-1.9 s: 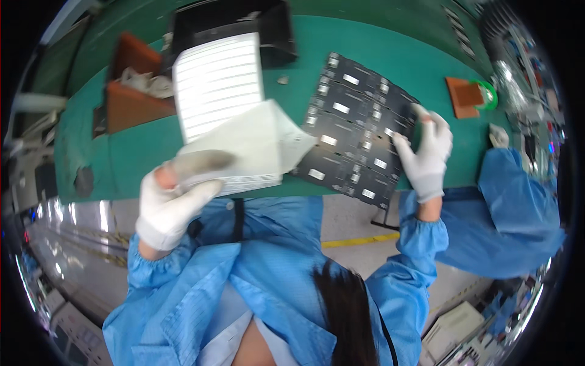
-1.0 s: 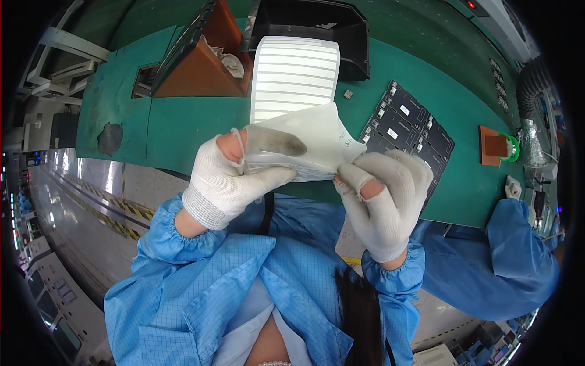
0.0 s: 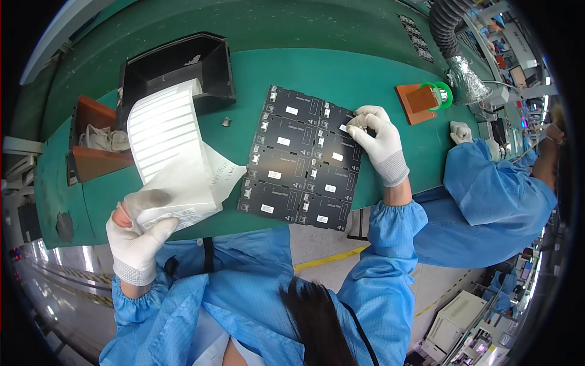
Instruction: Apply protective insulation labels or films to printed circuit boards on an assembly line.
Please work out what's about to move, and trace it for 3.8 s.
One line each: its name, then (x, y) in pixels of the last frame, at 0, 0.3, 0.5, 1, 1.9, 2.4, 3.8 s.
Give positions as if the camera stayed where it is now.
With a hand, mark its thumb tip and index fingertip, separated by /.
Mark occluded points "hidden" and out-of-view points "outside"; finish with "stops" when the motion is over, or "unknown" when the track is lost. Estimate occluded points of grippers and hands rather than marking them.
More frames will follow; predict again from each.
black circuit board panel: (280, 156) (280, 156) (280, 156) (280, 156) (280, 156) (280, 156) (286, 165)
black circuit board panel: (333, 169) (333, 169) (333, 169) (333, 169) (333, 169) (334, 172) outside
right hand: (353, 131)/(354, 129) (352, 131)/(352, 128) (352, 130)/(352, 127) (350, 130)/(353, 127) (342, 125)/(362, 107) (332, 122)/(340, 102) (337, 25)/(337, 13)

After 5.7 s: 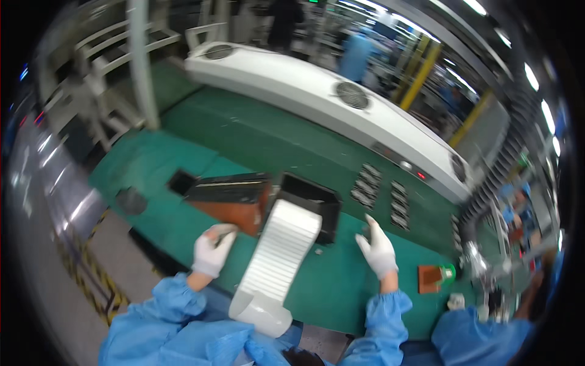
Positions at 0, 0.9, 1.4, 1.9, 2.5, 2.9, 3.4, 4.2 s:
left hand: (231, 236)/(233, 232) (248, 233)/(251, 229) (247, 239)/(249, 233) (229, 239)/(232, 235) stops
right hand: (356, 238)/(367, 217) (361, 240)/(363, 229) (361, 247)/(363, 238) (353, 248)/(355, 241) stops

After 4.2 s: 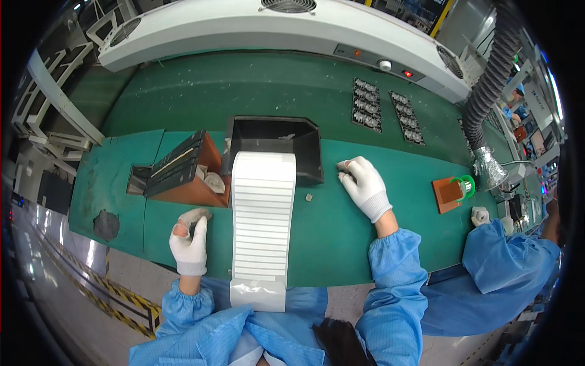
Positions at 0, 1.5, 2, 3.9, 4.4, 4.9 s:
left hand: (201, 222)/(202, 214) (257, 274)/(261, 256) (189, 288)/(190, 286) (71, 347)/(119, 326) (111, 343)/(155, 316) (151, 332)/(199, 306)
right hand: (343, 176)/(343, 169) (269, 262)/(257, 262) (288, 222)/(270, 206) unknown

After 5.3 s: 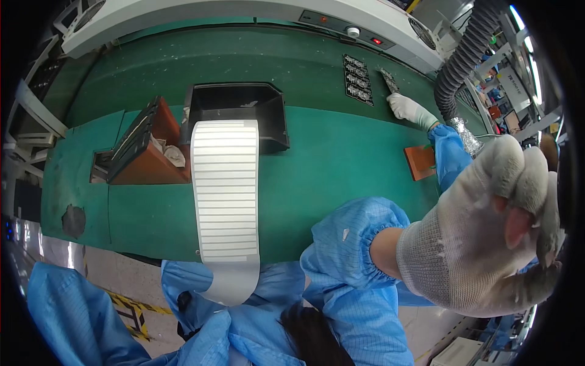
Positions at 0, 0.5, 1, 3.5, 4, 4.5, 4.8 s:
left hand: (119, 333)/(184, 287) (148, 353)/(207, 298) unknown
right hand: (542, 281)/(533, 283) (537, 301)/(526, 303) (511, 294)/(502, 293) unknown

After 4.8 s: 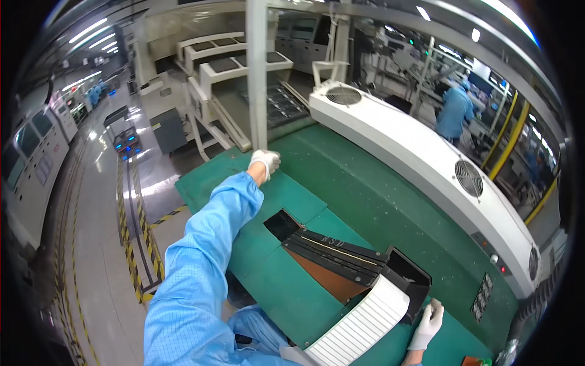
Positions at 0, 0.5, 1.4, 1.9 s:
black circuit board carrier tray: (276, 105) (276, 105) (292, 103) (294, 105)
left hand: (271, 148)/(273, 151) (248, 130)/(239, 122) (289, 138)/(281, 138) (288, 128)/(285, 133)
right hand: (430, 307)/(433, 302) (416, 296)/(415, 292) (429, 311)/(428, 309) (427, 309)/(426, 307)

